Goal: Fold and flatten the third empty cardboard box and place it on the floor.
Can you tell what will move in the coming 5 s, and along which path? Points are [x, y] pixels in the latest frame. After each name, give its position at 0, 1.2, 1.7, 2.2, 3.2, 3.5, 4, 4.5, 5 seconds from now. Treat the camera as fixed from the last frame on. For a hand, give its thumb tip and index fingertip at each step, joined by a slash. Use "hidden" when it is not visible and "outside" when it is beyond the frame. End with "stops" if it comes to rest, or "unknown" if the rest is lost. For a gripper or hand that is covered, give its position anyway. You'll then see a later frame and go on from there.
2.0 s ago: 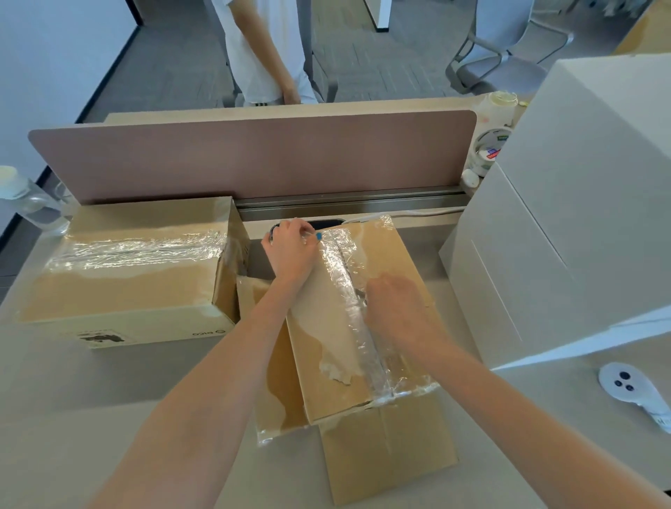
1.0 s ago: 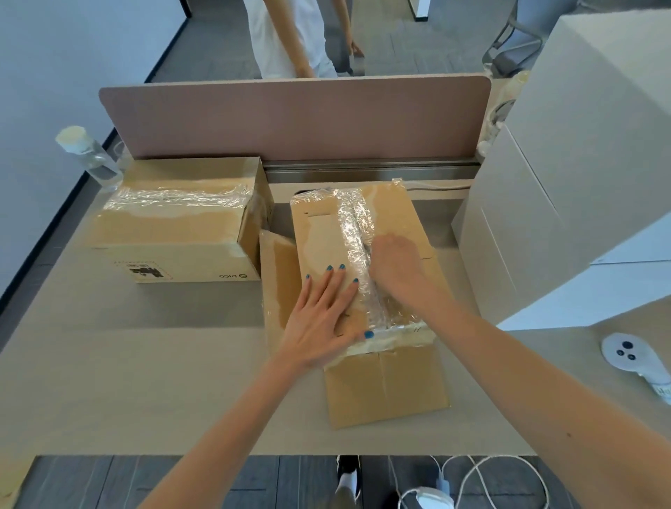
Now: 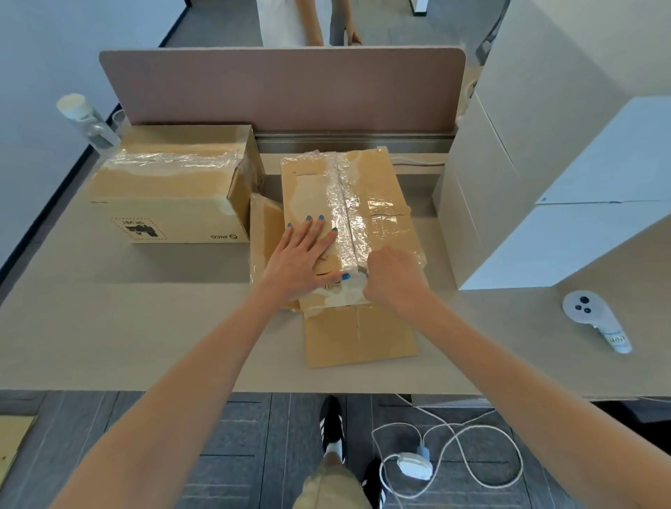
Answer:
brown cardboard box with torn tape patches: [344, 239] [349, 242] [349, 242] [349, 242] [347, 237] [346, 237] [331, 235] [327, 233] [336, 232]
white utility knife: [364, 271] [433, 365] [450, 380] [464, 380] stops
left hand: [343, 272]/[333, 226] [342, 302]/[342, 266] [346, 306]/[341, 268] [342, 290]/[343, 269] [355, 248]/[311, 217] [347, 234]/[316, 213] [241, 216]/[241, 201] [301, 254]/[282, 223] [310, 259]/[290, 230]
right hand: [376, 274]/[374, 268] [434, 360]/[436, 358] [463, 387]/[454, 377] [424, 331]/[425, 317] [395, 283]/[380, 250] [398, 279]/[379, 251] [372, 239]/[382, 235] [350, 249]/[388, 213] [368, 217]/[391, 207]

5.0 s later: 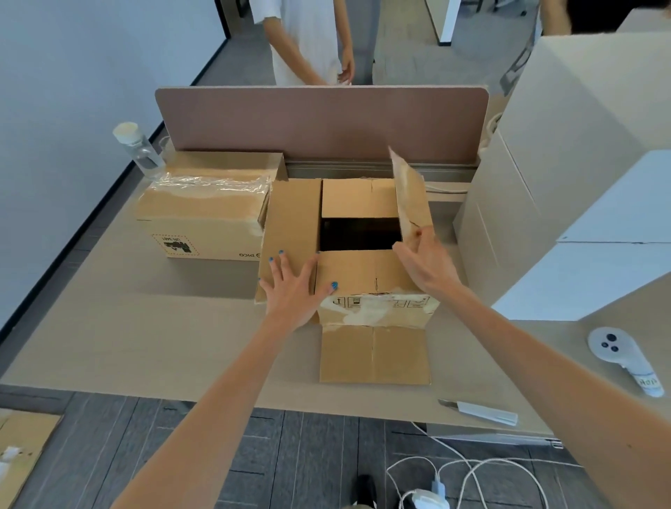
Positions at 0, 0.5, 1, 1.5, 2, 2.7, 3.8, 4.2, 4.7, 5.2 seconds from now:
brown cardboard box with torn tape patches: [359, 257] [368, 261] [384, 258] [381, 258] [366, 265] [369, 263] [373, 274] [371, 267] [374, 274] [372, 267]
left hand: [333, 282]/[315, 253] [331, 279]/[314, 252] [332, 276]/[327, 251] [310, 280]/[309, 257] [299, 281]/[300, 263] [340, 266]/[341, 246] [332, 331]/[339, 283] [330, 319]/[334, 290] [330, 320]/[335, 289] [341, 258]/[345, 235]
right hand: [391, 245]/[413, 236] [433, 248]/[433, 232] [449, 273]/[457, 245] [440, 276]/[448, 250] [426, 278]/[425, 261] [388, 261]/[392, 244] [391, 332]/[389, 288] [399, 322]/[391, 301] [392, 314]/[391, 291] [393, 261]/[391, 241]

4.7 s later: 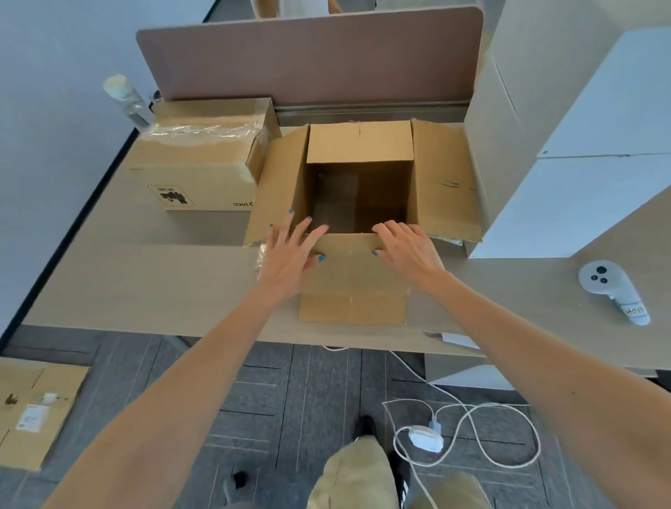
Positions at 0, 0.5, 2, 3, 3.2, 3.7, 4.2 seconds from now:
brown cardboard box with torn tape patches: [359, 210] [357, 204] [357, 200] [358, 206] [358, 187] [359, 151] [352, 131]
left hand: [316, 256]/[320, 226] [325, 194]/[329, 172] [328, 105]/[332, 72] [296, 121]/[305, 120] [292, 95]/[297, 88] outside outside
right hand: [376, 247]/[375, 226] [377, 196]/[376, 176] [377, 107]/[377, 73] [376, 122]/[373, 126] [380, 102]/[375, 107] [341, 43]/[343, 52] [312, 38]/[336, 27]

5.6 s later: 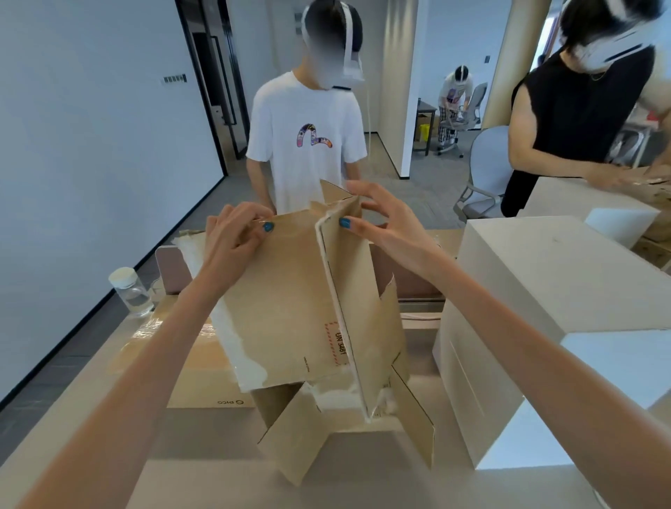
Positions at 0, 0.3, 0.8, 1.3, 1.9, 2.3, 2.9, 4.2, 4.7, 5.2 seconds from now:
brown cardboard box with torn tape patches: [320, 325] [307, 344] [331, 418] outside outside [341, 456] [340, 456] [337, 459] [336, 460] [339, 440]
left hand: [262, 226]/[273, 225] [257, 234]/[266, 237] [282, 270]/[299, 265] [256, 297]/[274, 284] [299, 339]/[304, 338] [314, 329]/[321, 331] [319, 358]/[319, 343] [325, 380]/[322, 357] [312, 454]/[311, 423] [315, 437]/[311, 406]
right hand: [344, 217]/[344, 186] [349, 238]/[339, 214] [387, 263]/[429, 265] [406, 302]/[484, 318] [355, 342]/[394, 356] [355, 333]/[383, 343] [368, 356]/[373, 342] [352, 379]/[360, 359] [357, 451]/[367, 420] [356, 433]/[365, 403]

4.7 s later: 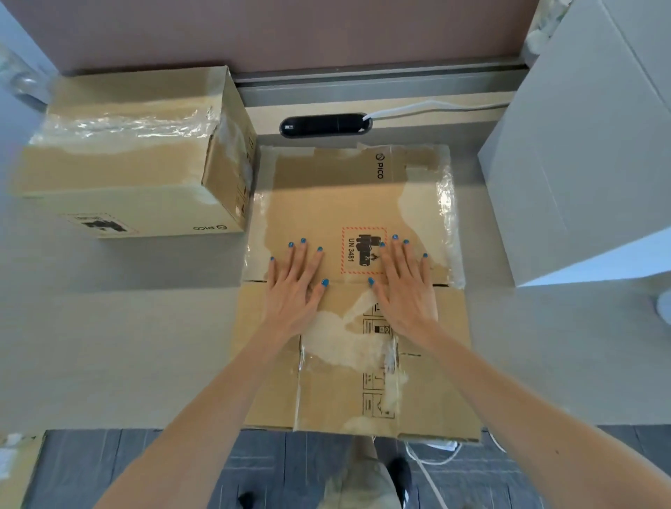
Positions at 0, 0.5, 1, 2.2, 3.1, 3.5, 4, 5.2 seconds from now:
brown cardboard box with torn tape patches: [351, 285] [352, 264] [354, 262] [353, 263] [350, 261] [339, 286] [235, 381] outside
left hand: [322, 280]/[317, 248] [323, 262]/[315, 229] [317, 289]/[311, 254] [281, 269]/[241, 258] [259, 242]/[242, 231] [234, 270]/[217, 255] [42, 381]/outside outside
right hand: [377, 275]/[389, 243] [375, 256]/[386, 222] [382, 270]/[390, 237] [404, 279]/[451, 241] [446, 245]/[451, 227] [450, 272]/[457, 252] [416, 341]/[428, 309] outside

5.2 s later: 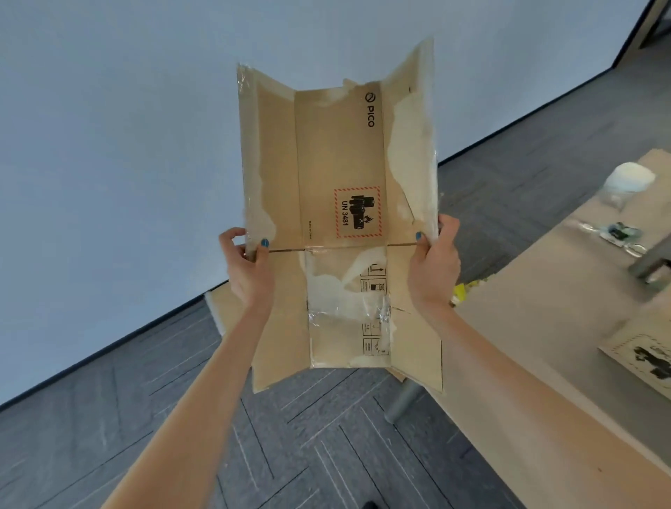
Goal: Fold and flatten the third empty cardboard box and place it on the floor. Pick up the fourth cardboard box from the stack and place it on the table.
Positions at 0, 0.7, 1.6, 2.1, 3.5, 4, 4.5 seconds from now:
brown cardboard box with torn tape patches: [344, 239] [246, 270] [248, 318] [254, 319] [249, 311] stops
left hand: [259, 248]/[245, 235] [204, 290]/[195, 285] [216, 330]/[211, 330] [220, 331]/[213, 332] [244, 319]/[240, 314] [262, 317]/[260, 310] [353, 314]/[355, 305]
right hand: [428, 240]/[436, 225] [288, 256]/[287, 245] [273, 296]/[271, 291] [277, 295]/[278, 286] [272, 309]/[269, 304] [289, 301]/[293, 296] [406, 315]/[411, 313]

